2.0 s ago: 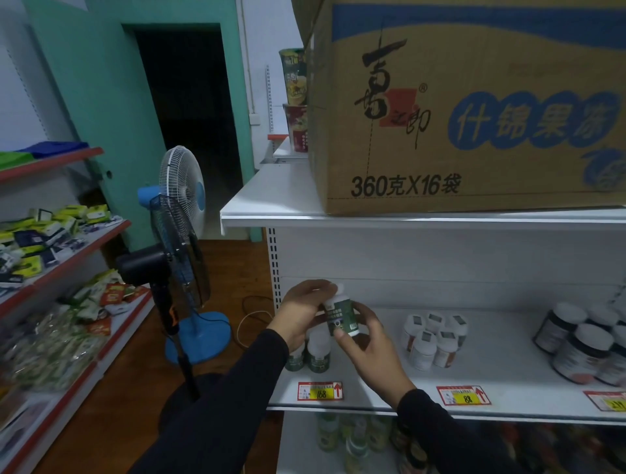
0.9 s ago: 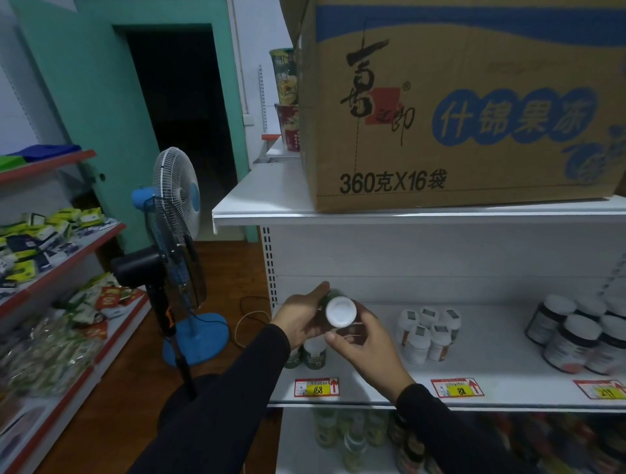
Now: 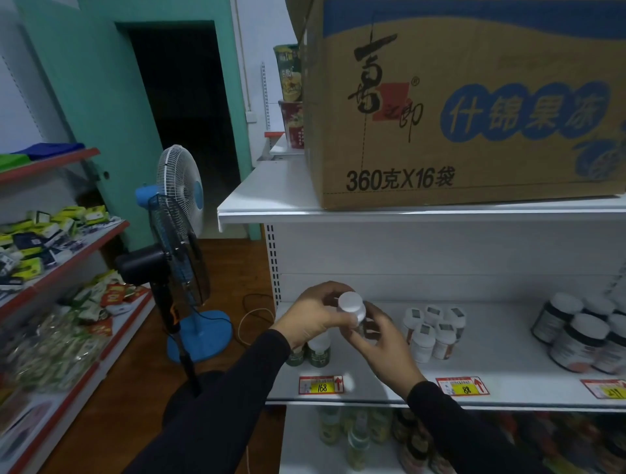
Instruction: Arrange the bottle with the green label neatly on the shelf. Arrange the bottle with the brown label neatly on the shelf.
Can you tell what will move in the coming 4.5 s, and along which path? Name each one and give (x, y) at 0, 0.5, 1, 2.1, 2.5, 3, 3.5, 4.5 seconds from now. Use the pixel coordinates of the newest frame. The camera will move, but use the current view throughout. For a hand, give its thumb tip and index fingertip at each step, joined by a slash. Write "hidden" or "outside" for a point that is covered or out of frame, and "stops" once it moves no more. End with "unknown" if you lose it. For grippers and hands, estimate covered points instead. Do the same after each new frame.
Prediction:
white bottle with green label: (352, 312) (349, 317) (338, 323) (337, 329) stops
white bottle with brown label: (423, 344) (423, 344) (423, 344) (423, 344) (423, 344) (423, 344) (423, 338) (454, 315)
left hand: (357, 317)/(356, 293) (350, 309)/(347, 299) (339, 317)/(340, 301) (346, 300)/(342, 286) (372, 307)/(365, 295) (425, 337)/(409, 322) (434, 339)/(418, 329) (446, 295)/(445, 293)
right hand: (343, 328)/(349, 304) (345, 334)/(350, 312) (342, 361)/(358, 336) (356, 339)/(364, 319) (426, 311)/(425, 293) (493, 335)/(494, 316) (494, 362)/(492, 343) (465, 333)/(465, 311)

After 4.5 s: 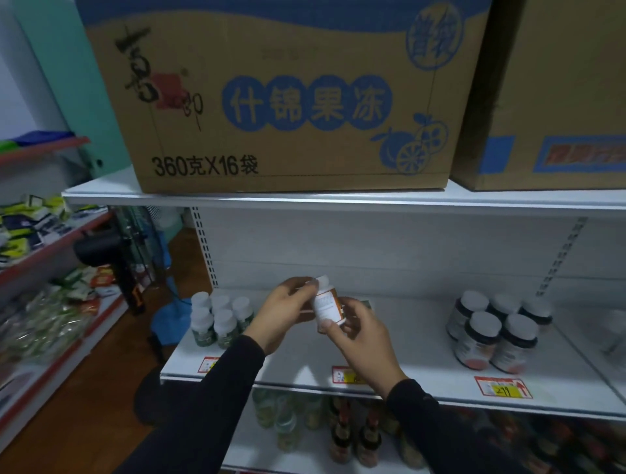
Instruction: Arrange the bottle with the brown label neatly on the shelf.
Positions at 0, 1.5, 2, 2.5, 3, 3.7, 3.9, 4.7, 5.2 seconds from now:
white bottle with brown label: (328, 303) (323, 296) (327, 295) (326, 298) (324, 294) (333, 302) (335, 304) (385, 300) outside
left hand: (316, 283)/(321, 282) (316, 272)/(311, 274) (319, 273)/(315, 274) (315, 277)/(322, 287) (321, 284)/(319, 278) (327, 297)/(327, 276) (323, 292)/(328, 285) (383, 289)/(385, 277) outside
right hand: (325, 320)/(333, 299) (315, 317)/(327, 291) (320, 313)/(326, 294) (319, 313)/(323, 294) (322, 312)/(325, 294) (319, 318)/(335, 298) (319, 319)/(338, 298) (463, 324)/(478, 303) outside

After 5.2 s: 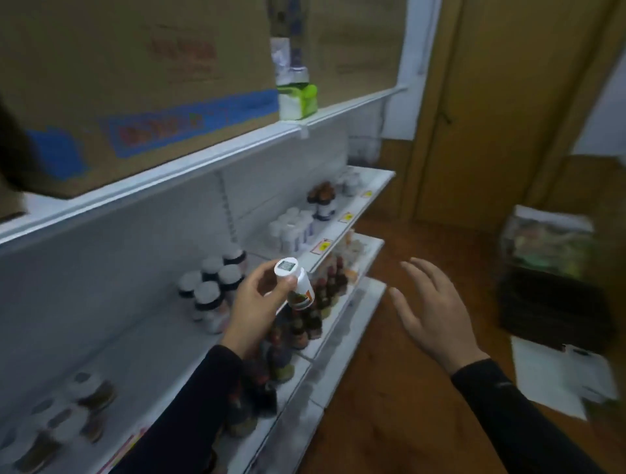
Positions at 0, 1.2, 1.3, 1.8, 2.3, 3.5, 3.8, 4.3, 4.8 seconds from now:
white bottle with brown label: (295, 283) (552, 197) (567, 193) (615, 186) outside (599, 364) (599, 364) outside outside
left hand: (293, 278)/(291, 265) (553, 196)/(555, 191) (569, 191)/(570, 188) (616, 190)/(619, 187) outside (597, 365)/(608, 367) (596, 363)/(607, 366) outside outside
right hand: (395, 290)/(402, 267) (608, 217)/outside (620, 213)/outside outside outside (594, 379)/(605, 393) (593, 378)/(604, 392) outside outside

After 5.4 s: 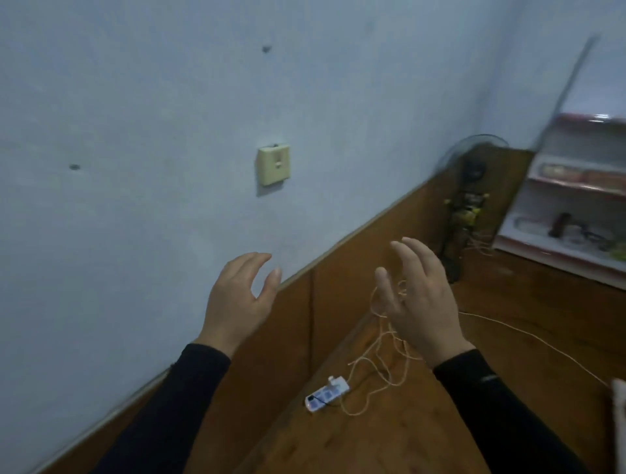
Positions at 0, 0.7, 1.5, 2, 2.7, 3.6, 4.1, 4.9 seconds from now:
left hand: (277, 272)/(271, 259) outside outside outside outside outside outside outside
right hand: (381, 270)/(393, 246) outside outside outside outside outside outside outside

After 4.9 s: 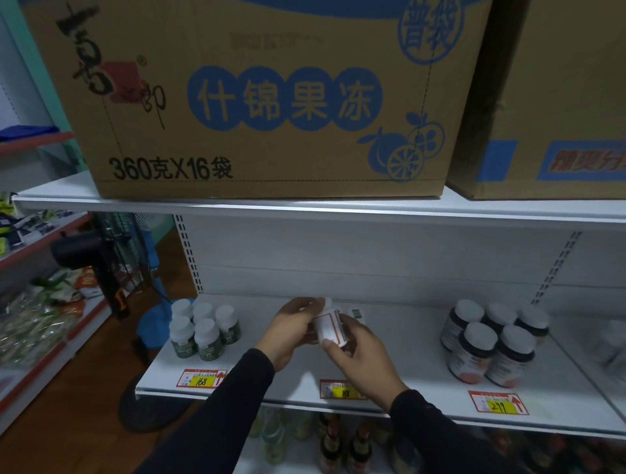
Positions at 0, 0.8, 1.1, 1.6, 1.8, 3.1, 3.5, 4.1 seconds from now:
white bottle with brown label: (331, 324) (327, 324) (330, 326) (327, 326) (327, 327) (338, 324) (340, 344) (335, 339)
left hand: (324, 300)/(326, 304) (322, 301)/(321, 306) (322, 300)/(323, 305) (322, 299)/(321, 305) (322, 302)/(319, 306) (344, 332)/(343, 309) (349, 349)/(346, 328) (342, 344)/(341, 327)
right hand: (326, 340)/(331, 318) (320, 341)/(327, 315) (320, 342)/(330, 313) (326, 340)/(332, 316) (324, 344)/(330, 319) (331, 343)/(331, 318) (335, 360)/(336, 334) (357, 355)/(373, 332)

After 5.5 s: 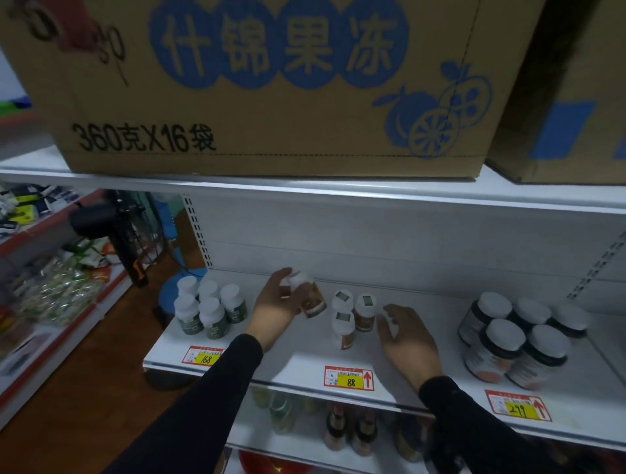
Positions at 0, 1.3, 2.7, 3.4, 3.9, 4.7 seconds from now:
white bottle with brown label: (307, 294) (341, 313) (341, 306) (336, 308) (341, 302) (314, 303)
left hand: (306, 283)/(295, 269) (336, 285)/(338, 289) (337, 279)/(335, 282) (326, 278)/(338, 297) (342, 321)/(342, 286) (321, 303)/(317, 290)
right hand: (380, 318)/(384, 307) (337, 332)/(343, 305) (333, 325)/(340, 300) (320, 335)/(331, 300) (331, 324)/(339, 292) (362, 328)/(372, 308)

